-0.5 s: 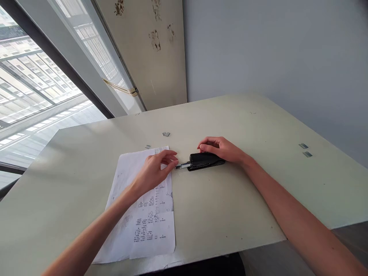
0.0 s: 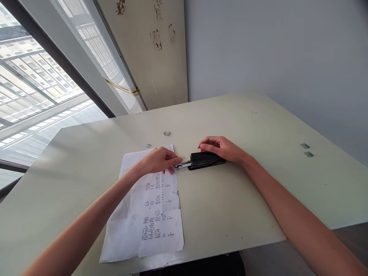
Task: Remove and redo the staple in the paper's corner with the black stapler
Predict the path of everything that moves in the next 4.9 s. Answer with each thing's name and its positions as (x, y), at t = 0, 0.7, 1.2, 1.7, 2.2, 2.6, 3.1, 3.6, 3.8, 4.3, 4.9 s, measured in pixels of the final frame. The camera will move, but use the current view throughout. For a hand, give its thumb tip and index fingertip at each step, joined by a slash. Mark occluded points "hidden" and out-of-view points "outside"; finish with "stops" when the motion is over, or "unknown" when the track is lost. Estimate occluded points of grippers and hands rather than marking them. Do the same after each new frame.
black stapler: (206, 160) (207, 160) (207, 160) (207, 160) (207, 161) (206, 160) (204, 161) (201, 166) (198, 170) (192, 175) (192, 176)
printed white paper sheets: (147, 202) (147, 202) (147, 202) (147, 202) (147, 202) (147, 202) (147, 202) (138, 210) (134, 214) (135, 221) (130, 223)
left hand: (183, 160)/(177, 169) (185, 168)/(184, 163) (185, 166)/(183, 164) (187, 168)/(183, 167) (180, 171)/(181, 168) (196, 164)/(190, 162) (177, 157)/(174, 153) (158, 158)/(152, 155) (160, 160)/(153, 157) (158, 159)/(157, 164) (157, 163)/(157, 158)
right hand: (200, 146)/(199, 151) (201, 146)/(200, 150) (201, 147)/(200, 150) (201, 147)/(200, 150) (202, 141)/(199, 149) (203, 134)/(201, 147) (199, 146)/(199, 152) (196, 170)/(197, 165) (192, 174)/(193, 168) (187, 179)/(187, 174) (186, 180)/(188, 173)

